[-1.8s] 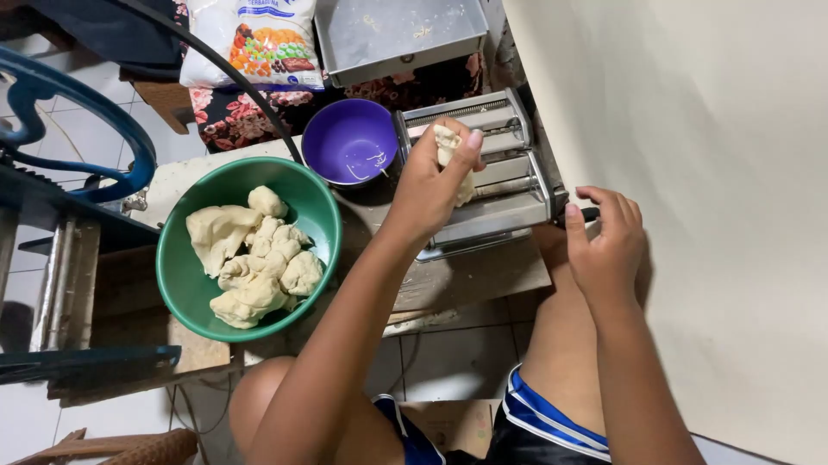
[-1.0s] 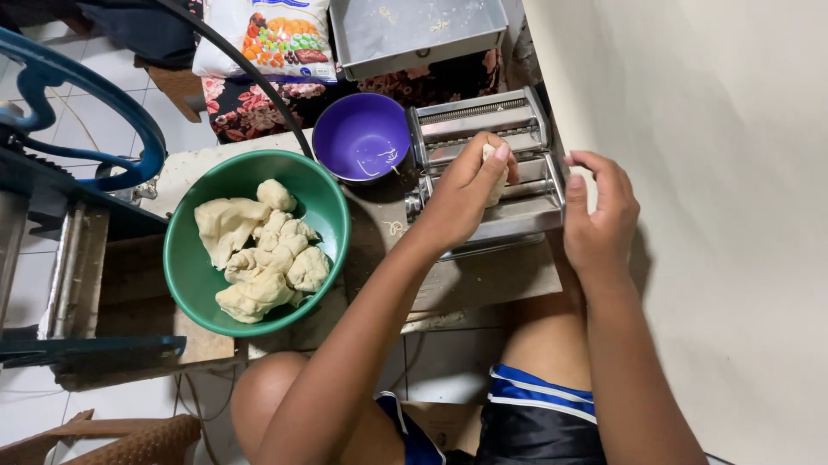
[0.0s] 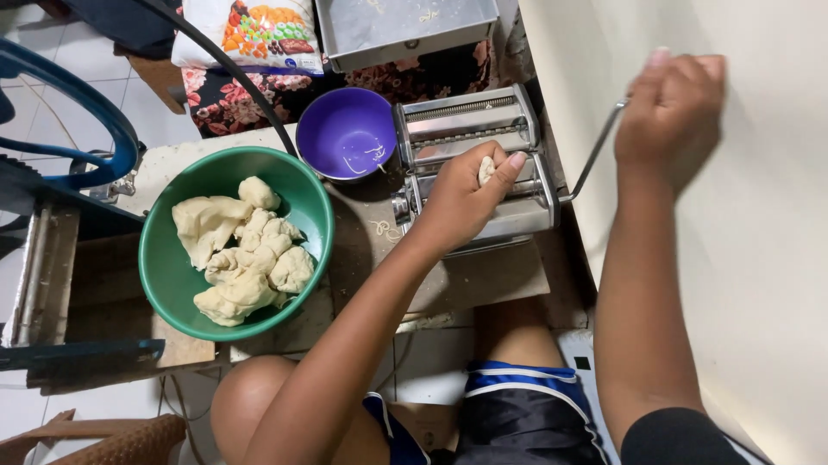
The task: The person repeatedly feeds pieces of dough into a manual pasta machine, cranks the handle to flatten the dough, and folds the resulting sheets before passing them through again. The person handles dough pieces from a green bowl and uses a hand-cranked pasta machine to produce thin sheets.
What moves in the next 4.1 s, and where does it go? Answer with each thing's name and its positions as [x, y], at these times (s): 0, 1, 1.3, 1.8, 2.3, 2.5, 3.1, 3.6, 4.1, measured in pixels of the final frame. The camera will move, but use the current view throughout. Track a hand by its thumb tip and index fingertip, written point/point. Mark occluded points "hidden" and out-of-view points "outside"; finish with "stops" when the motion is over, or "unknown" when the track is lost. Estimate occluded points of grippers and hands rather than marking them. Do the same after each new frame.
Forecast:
metal crank with black grip: [600, 145] [620, 225] [597, 161] [558, 175] [590, 242] [618, 218] [560, 177] [599, 240] [582, 148]
left hand: [519, 159]/[500, 186] [509, 179]/[493, 178] [506, 186]/[490, 177] [493, 193]/[486, 174] [492, 189]/[488, 183] [489, 188]/[490, 178] [497, 185]/[489, 154] [505, 188]/[493, 140] [515, 189]/[496, 140]
right hand: [664, 53]/[636, 100] [734, 204]/[665, 236] [698, 70]/[640, 102] [563, 116]/[557, 148] [645, 254]/[622, 289] [729, 203]/[669, 228] [566, 117]/[564, 155] [671, 255]/[633, 272] [626, 58]/[619, 102]

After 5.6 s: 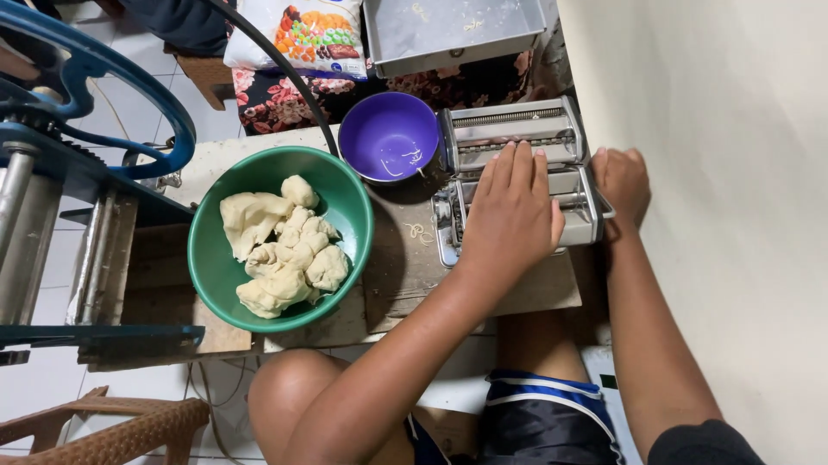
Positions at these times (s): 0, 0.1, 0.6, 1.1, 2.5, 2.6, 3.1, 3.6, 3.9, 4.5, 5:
piece of pale dough: hidden hidden hidden hidden [538, 283] [536, 280] [536, 296] [513, 232] [520, 191] [474, 233] [474, 283]
metal crank with black grip: [602, 198] [608, 215] [668, 193] [606, 246] [586, 287] stops
left hand: [554, 202]/[540, 152] [553, 201]/[537, 151] [545, 201]/[536, 155] [533, 198]/[552, 167] [520, 218]/[524, 217] [519, 204]/[522, 202] [281, 195]/[290, 186] [527, 301]/[548, 289] [520, 293]/[538, 258] [400, 193]/[484, 191] [455, 218]/[449, 186]
right hand: [606, 146]/[601, 181] [596, 183]/[588, 220] [749, 130]/[704, 167] [621, 247]/[614, 270] [591, 291]/[596, 291] [588, 290]/[595, 292] [577, 282]/[592, 279] [540, 185]/[562, 182] [559, 68]/[588, 85] [492, 245]/[512, 239] [503, 359]/[515, 352]

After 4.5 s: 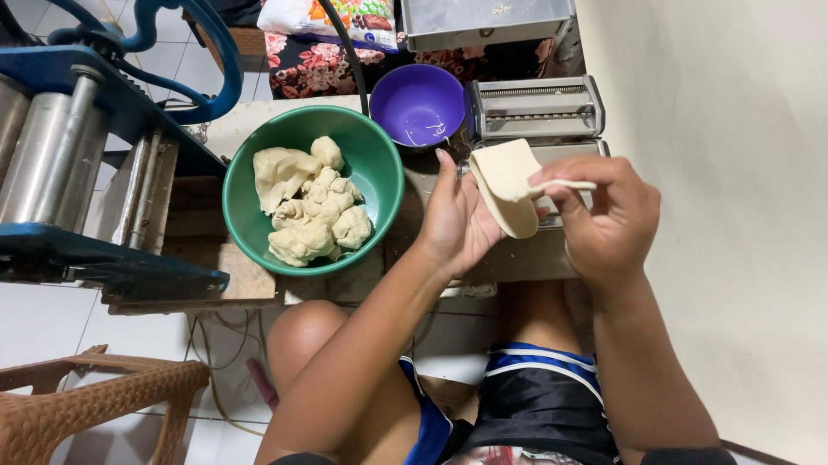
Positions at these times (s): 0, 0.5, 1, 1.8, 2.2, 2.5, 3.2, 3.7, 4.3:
piece of pale dough: [510, 185] [508, 229] [502, 228] [501, 184] [496, 182] [489, 186] [497, 180] [540, 194] [559, 194]
left hand: [437, 149]/[514, 154] [491, 173]/[481, 148] [478, 161]/[479, 156] [488, 160]/[505, 149] [495, 198]/[494, 150] [450, 147]/[475, 139] [493, 167]/[479, 137] [548, 213]/[530, 169] [547, 213]/[552, 154]
right hand: [538, 183]/[553, 182] [541, 285]/[550, 281] [543, 275]/[555, 277] [482, 123]/[494, 123] [498, 141]/[508, 138] [504, 204]/[516, 200] [523, 215]/[526, 205] [560, 211]/[535, 206] [538, 219]/[554, 186]

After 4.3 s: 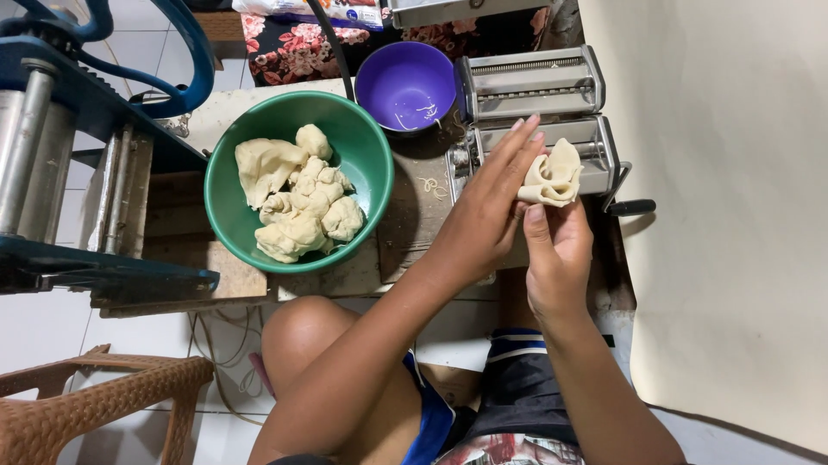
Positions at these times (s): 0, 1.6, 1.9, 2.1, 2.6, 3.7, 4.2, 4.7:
piece of pale dough: [552, 176] hidden hidden [515, 112] [514, 119] stops
left hand: [540, 198]/[543, 134] [493, 153]/[489, 142] [495, 153]/[490, 134] [509, 194]/[497, 162] [495, 191]/[506, 184] [513, 210]/[515, 197] [516, 209]/[522, 191] [516, 202]/[524, 181]

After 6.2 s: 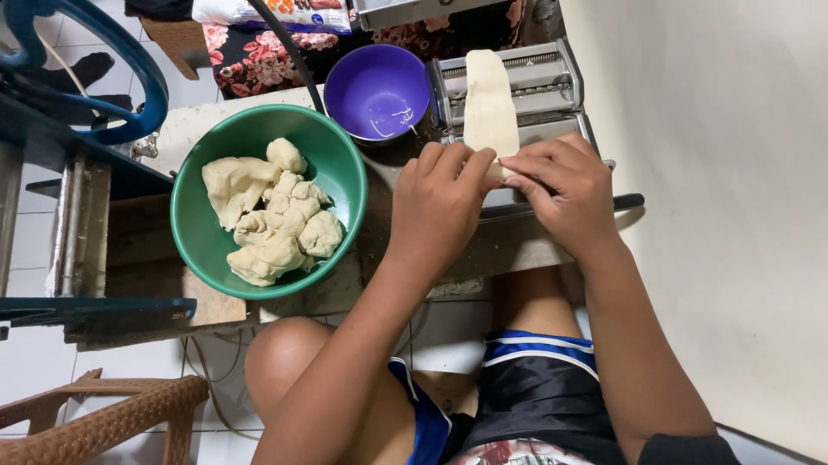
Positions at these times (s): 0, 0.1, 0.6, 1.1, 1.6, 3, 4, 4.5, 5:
piece of pale dough: [490, 116] [490, 116] [489, 108] [487, 87] hidden hidden [575, 212] [533, 156] [518, 145]
left hand: [497, 177]/[488, 156] [494, 175]/[489, 163] [538, 197]/[522, 149] [554, 151]/[516, 95] [544, 68]/[502, 35] [531, 21]/[491, 51] [560, 175]/[580, 177] [530, 161]/[536, 115] [526, 162]/[517, 107]
right hand: [505, 171]/[506, 161] [506, 166]/[504, 157] [570, 138]/[569, 129] [574, 142]/[564, 136] [576, 143]/[564, 139] [571, 145]/[560, 144] [670, 182]/[627, 88] [590, 155]/[595, 109] [524, 166]/[535, 133]

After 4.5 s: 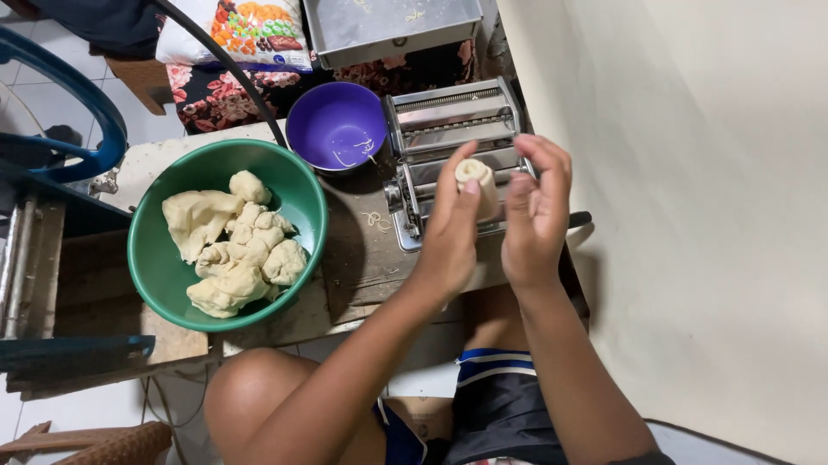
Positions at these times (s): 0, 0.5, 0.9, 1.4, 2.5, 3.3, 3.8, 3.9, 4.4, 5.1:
piece of pale dough: [476, 183] [465, 174] [468, 167] [474, 165] [462, 175] [469, 175] [469, 174] [469, 174] [477, 166] [476, 178]
metal crank with black grip: [578, 220] [578, 220] [578, 220] [578, 220] hidden [568, 216] [589, 180] [584, 170] [544, 174] [578, 226]
left hand: [472, 189]/[477, 147] [473, 189]/[460, 140] [467, 175]/[451, 127] [460, 178]/[445, 130] [463, 186]/[466, 145] [475, 186]/[481, 148] [471, 200]/[474, 148] [471, 200]/[473, 148] [486, 185]/[478, 147] [500, 191]/[471, 150]
right hand: [520, 182]/[525, 142] [473, 192]/[480, 162] [480, 189]/[485, 151] [496, 177]/[510, 132] [518, 169]/[521, 157] [597, 234]/[591, 276] [673, 124]/[648, 181] [660, 91]/[642, 151] [541, 128]/[536, 158] [638, 236]/[604, 261]

